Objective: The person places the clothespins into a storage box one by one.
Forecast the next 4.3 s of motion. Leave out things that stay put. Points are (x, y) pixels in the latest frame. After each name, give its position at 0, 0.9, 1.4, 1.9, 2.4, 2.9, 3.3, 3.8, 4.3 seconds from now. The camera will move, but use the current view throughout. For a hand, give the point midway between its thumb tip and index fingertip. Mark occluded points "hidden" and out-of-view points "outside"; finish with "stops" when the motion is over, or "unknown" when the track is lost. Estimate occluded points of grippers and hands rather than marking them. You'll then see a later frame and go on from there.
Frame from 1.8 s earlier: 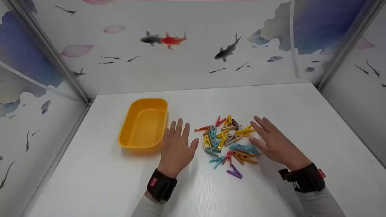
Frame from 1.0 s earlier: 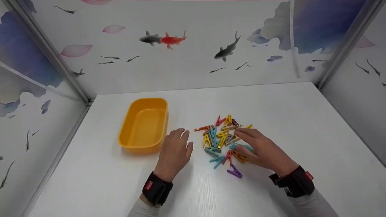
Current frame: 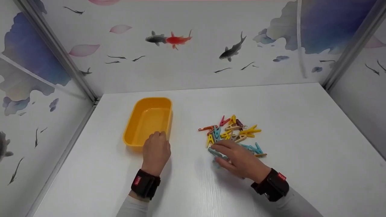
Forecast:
yellow plastic storage box: (149, 123) (162, 128) (174, 132) (176, 133) (176, 133) (176, 133) (176, 134) (182, 133) (185, 132)
left hand: (169, 140) (186, 144) (200, 150) (197, 140) (172, 131) (161, 138) (157, 147) (164, 146) (166, 148)
right hand: (215, 154) (220, 148) (225, 144) (232, 140) (247, 134) (257, 139) (264, 149) (268, 155) (269, 156)

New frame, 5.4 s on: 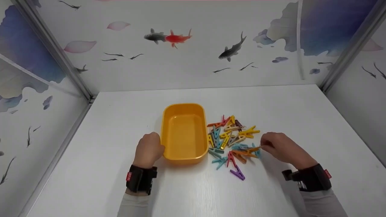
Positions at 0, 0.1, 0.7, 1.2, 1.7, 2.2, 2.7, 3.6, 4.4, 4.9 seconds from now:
light orange clothespin: (249, 152) (249, 151) (236, 142) (216, 141) (200, 144) (199, 151) (190, 153) stops
right hand: (263, 148) (263, 148) (252, 142) (230, 140) (212, 141) (210, 143) (228, 146) (242, 157) (245, 160) (246, 157)

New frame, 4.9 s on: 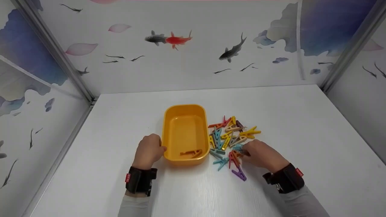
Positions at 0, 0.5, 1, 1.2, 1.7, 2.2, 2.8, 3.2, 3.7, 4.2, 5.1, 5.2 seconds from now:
dark orange clothespin: (236, 157) (235, 155) (225, 143) (218, 141) (205, 141) (203, 148) stops
purple clothespin: (240, 174) (240, 174) (240, 174) (240, 174) (240, 174) (240, 174) (240, 174) (240, 174) (239, 174) (241, 173) (233, 153) (231, 150)
right hand: (247, 157) (244, 155) (234, 148) (228, 145) (214, 144) (210, 143) (227, 147) (237, 156) (240, 166) (242, 168) (237, 148) (234, 145)

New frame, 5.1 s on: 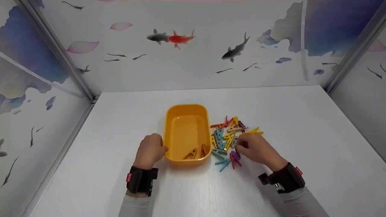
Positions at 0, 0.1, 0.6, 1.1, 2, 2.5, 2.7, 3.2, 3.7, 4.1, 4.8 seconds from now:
purple clothespin: (236, 154) (233, 152) (218, 145) (208, 147) (202, 148) stops
right hand: (239, 149) (237, 146) (223, 139) (212, 141) (211, 142) (225, 143) (231, 144) (240, 152) (242, 159) (244, 164) (244, 163)

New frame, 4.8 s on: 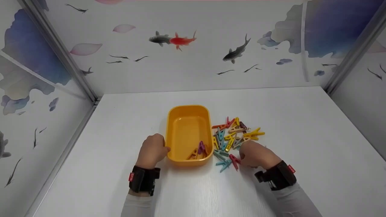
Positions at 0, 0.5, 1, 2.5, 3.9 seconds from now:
red clothespin: (234, 160) (232, 152) (227, 142) (208, 145) (206, 142)
right hand: (246, 164) (243, 156) (237, 149) (214, 145) (231, 160)

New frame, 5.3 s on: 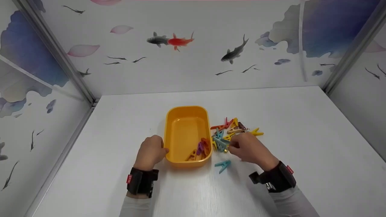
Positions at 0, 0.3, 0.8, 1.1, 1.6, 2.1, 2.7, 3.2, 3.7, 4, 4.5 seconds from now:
gray-green clothespin: (221, 142) (217, 137) (209, 139) (203, 138) (195, 145) stops
right hand: (233, 151) (229, 147) (218, 148) (211, 148) (210, 148) (220, 153) (218, 160) (217, 164) (220, 162) (220, 162) (224, 154)

